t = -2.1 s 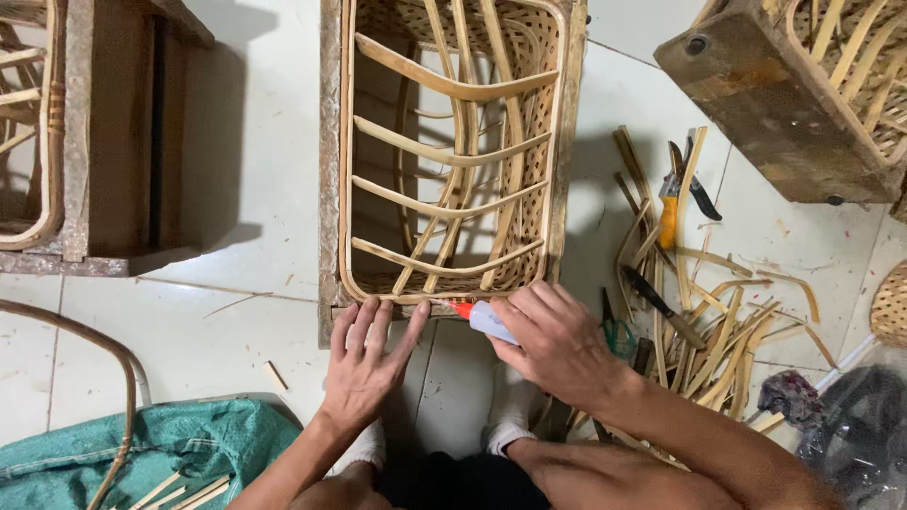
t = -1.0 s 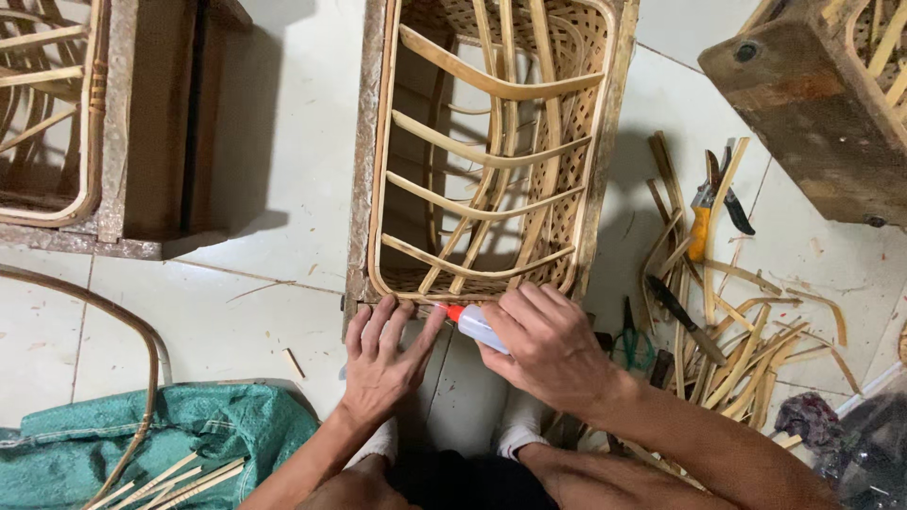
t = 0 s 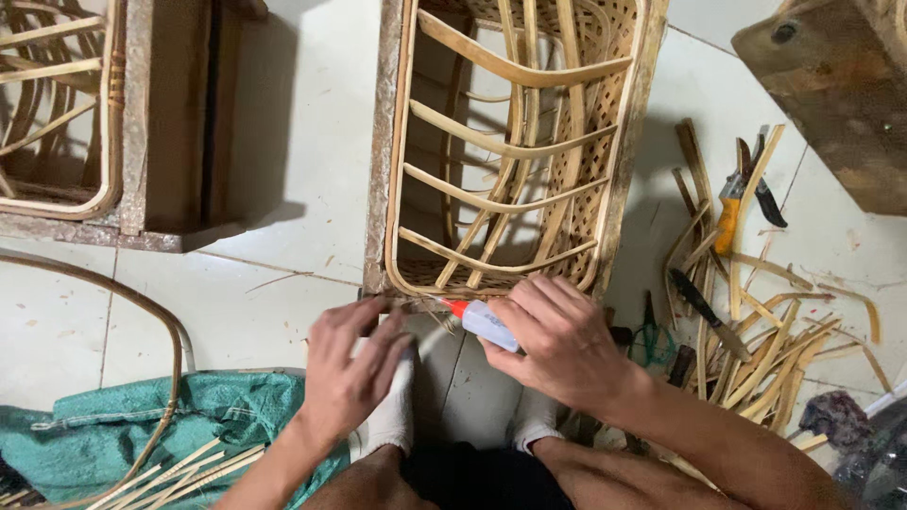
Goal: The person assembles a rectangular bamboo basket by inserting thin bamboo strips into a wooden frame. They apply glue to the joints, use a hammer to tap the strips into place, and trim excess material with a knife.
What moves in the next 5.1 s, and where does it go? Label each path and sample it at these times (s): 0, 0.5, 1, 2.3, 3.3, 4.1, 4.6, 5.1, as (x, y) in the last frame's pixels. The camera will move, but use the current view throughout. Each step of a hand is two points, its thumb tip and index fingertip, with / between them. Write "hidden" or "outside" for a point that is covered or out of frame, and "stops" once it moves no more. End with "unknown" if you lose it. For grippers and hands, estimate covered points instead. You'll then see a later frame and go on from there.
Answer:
white glue bottle with red nozzle: (485, 322) (509, 324) (493, 326) (644, 260) hidden hidden hidden hidden
left hand: (399, 339)/(393, 309) (405, 313)/(412, 285) (397, 322)/(425, 278) (411, 361)/(442, 307) (403, 366)/(419, 314) (403, 301)/(371, 310) (406, 295)/(375, 298) (403, 296)/(374, 302)
right hand: (490, 343)/(498, 306) (510, 340)/(521, 308) (502, 344)/(514, 309) (634, 257)/(656, 247) (445, 314)/(447, 313) (438, 310)/(439, 308) (428, 296)/(441, 307) (421, 297)/(430, 309)

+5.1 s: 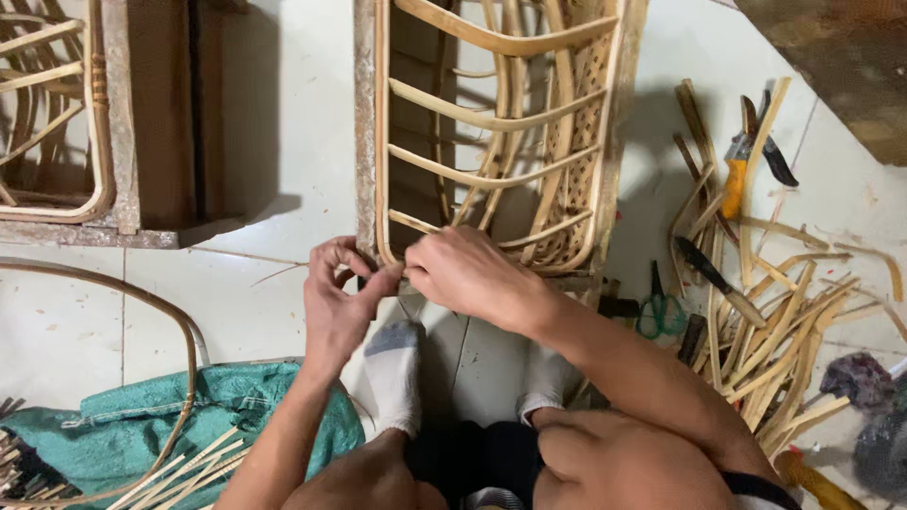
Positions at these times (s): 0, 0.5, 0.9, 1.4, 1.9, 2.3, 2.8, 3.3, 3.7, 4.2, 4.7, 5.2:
green-handled scissors: (659, 306) (659, 306) (659, 306) (659, 306) (659, 306) (659, 306) (659, 306) (659, 306) (659, 306) (659, 306) (659, 306) (701, 345)
left hand: (394, 269)/(366, 277) (448, 344)/(460, 317) (445, 344)/(461, 323) (459, 338)/(458, 313) (441, 332)/(463, 311) (432, 354)/(450, 336) (371, 329)/(373, 321) (379, 342)/(381, 337) (385, 305)/(385, 271) (368, 334)/(405, 286) (393, 300)/(387, 287) (411, 276)/(404, 270)
right hand: (411, 269)/(421, 280) (581, 293)/(576, 282) (554, 356)/(556, 343) (511, 302)/(512, 290) (497, 290)/(498, 292) (502, 300)/(508, 303) (506, 298)/(507, 293) (429, 310)/(415, 270) (462, 363)/(453, 350) (654, 356)/(659, 344) (693, 355)/(715, 323) (684, 344)/(702, 338)

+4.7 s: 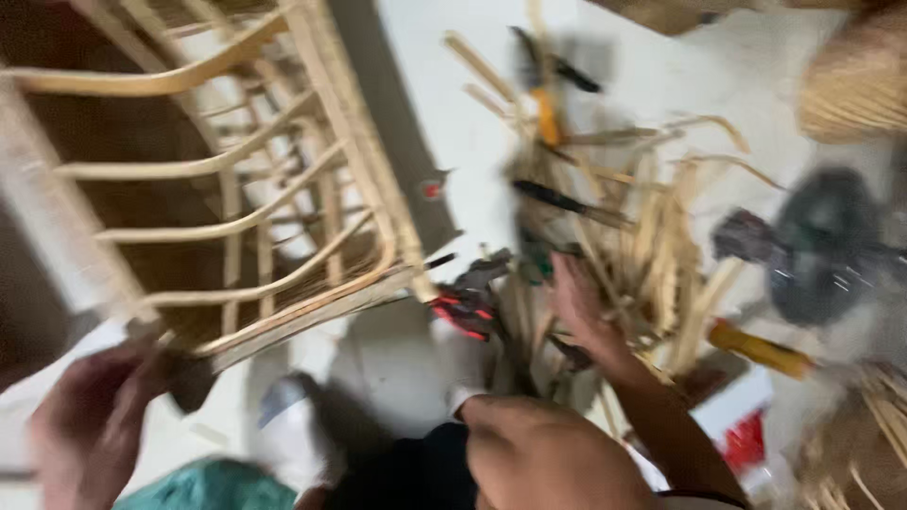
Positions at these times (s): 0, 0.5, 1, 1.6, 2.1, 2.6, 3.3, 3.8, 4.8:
green-handled scissors: (536, 255) (555, 259) (227, 250) (236, 270) (240, 309) (309, 299) (528, 257) (470, 273) (445, 270)
thin bamboo sliver: hidden hidden hidden (236, 298) (231, 325) (111, 389) (73, 369) stops
left hand: (154, 363)/(147, 352) (150, 332)/(148, 328) (112, 354)/(129, 353) (92, 355)/(111, 349) (95, 392)/(104, 381) outside (284, 353)/(292, 305) (342, 321)/(348, 281) (365, 275)/(395, 249)
right hand: (542, 273)/(543, 235) (518, 268)/(535, 255) (182, 294)/(144, 243) (202, 289)/(200, 254) (195, 365)/(185, 299) (278, 335)/(292, 289) (516, 259)/(533, 261) (457, 298)/(475, 257) (436, 296)/(458, 261)

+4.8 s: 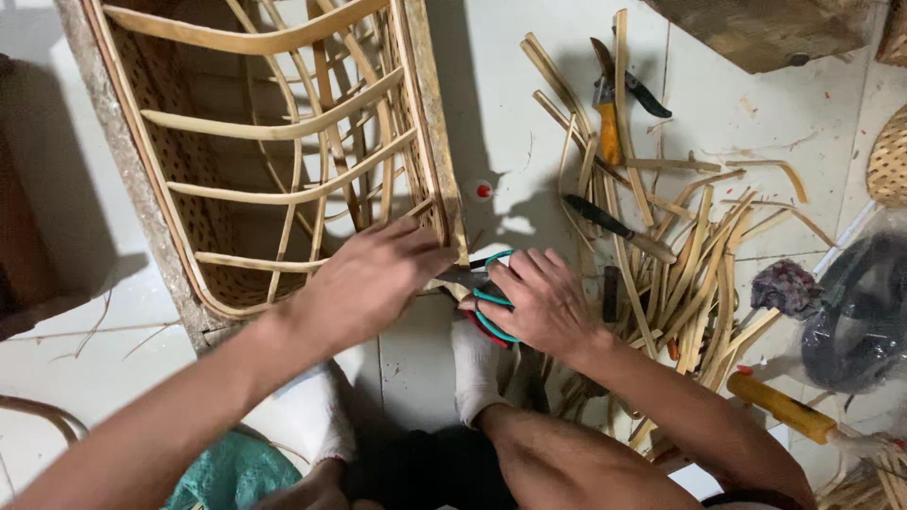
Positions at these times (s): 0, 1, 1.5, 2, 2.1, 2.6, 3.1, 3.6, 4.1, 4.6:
white glue bottle with red nozzle: (483, 191) (483, 191) (483, 191) (523, 233) (507, 261) (488, 260) (450, 277) (441, 276) (424, 280) (391, 282)
green-handled scissors: (482, 283) (545, 256) (547, 222) stops
left hand: (403, 278)/(438, 256) (382, 293)/(413, 266) (400, 305)/(426, 256) (361, 295)/(370, 321) (364, 287)/(373, 314) (398, 271)/(406, 298) (335, 284)/(360, 315) (330, 287)/(356, 309) (303, 288)/(335, 311) (270, 293)/(306, 312)
right hand: (469, 309)/(498, 277) (538, 266)/(562, 260) (497, 218)/(519, 164) (498, 231)/(507, 197) (491, 273)/(494, 227) (497, 266)/(494, 227) (443, 284)/(437, 238) (426, 286)/(412, 243) (395, 288)/(385, 245) (354, 300)/(336, 259)

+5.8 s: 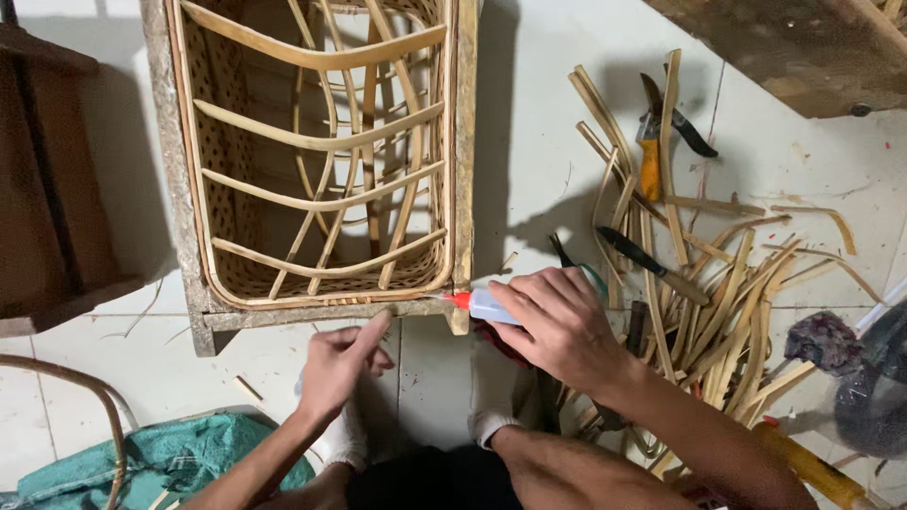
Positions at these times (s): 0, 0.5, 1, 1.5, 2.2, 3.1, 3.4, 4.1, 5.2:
white glue bottle with red nozzle: (488, 305) (499, 288) (543, 178) (503, 160) (521, 66) (503, 58) outside outside (186, 88)
left hand: (378, 325)/(382, 358) (414, 304)/(420, 329) (432, 283)/(430, 302) (438, 275)/(439, 300) (438, 275)/(439, 283) (434, 280)/(439, 288) (421, 317)/(418, 313) (217, 227)/(209, 216) (203, 199)/(133, 174)
right hand: (492, 325)/(495, 286) (516, 310)/(511, 272) (565, 174)/(551, 148) (518, 137)/(491, 127) (548, 42)/(532, 30) (520, 31)/(499, 18) outside outside (209, 65)/(166, 47)

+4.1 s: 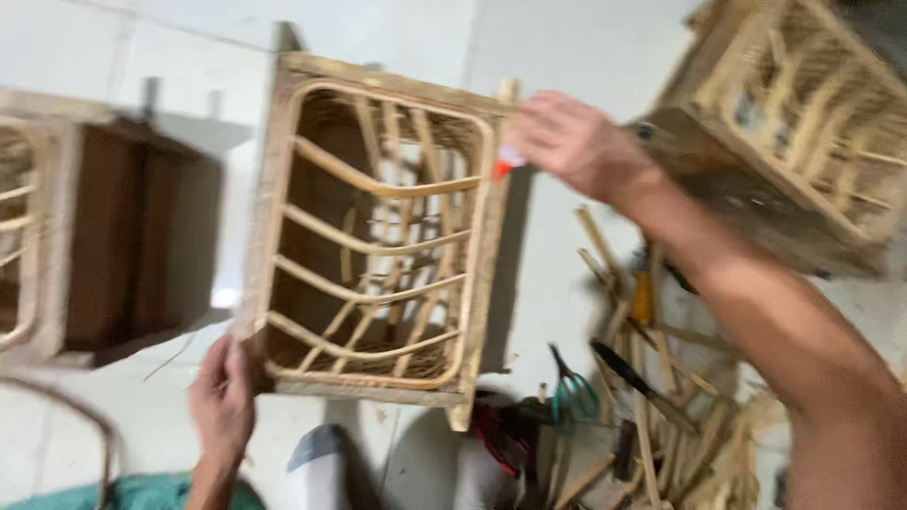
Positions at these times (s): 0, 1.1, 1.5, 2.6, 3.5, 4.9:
white glue bottle with red nozzle: (510, 156) (250, 262) (226, 274) (245, 164) (238, 122) (493, 158)
left hand: (237, 345)/(233, 330) (236, 336)/(187, 311) (233, 342)/(180, 313) (233, 344)/(184, 315) (237, 341)/(192, 310) (222, 335)/(216, 309)
right hand: (524, 139)/(511, 129) (272, 247)/(245, 235) (236, 257)/(218, 251) (250, 138)/(232, 134) (230, 86)/(207, 86) (479, 175)/(493, 146)

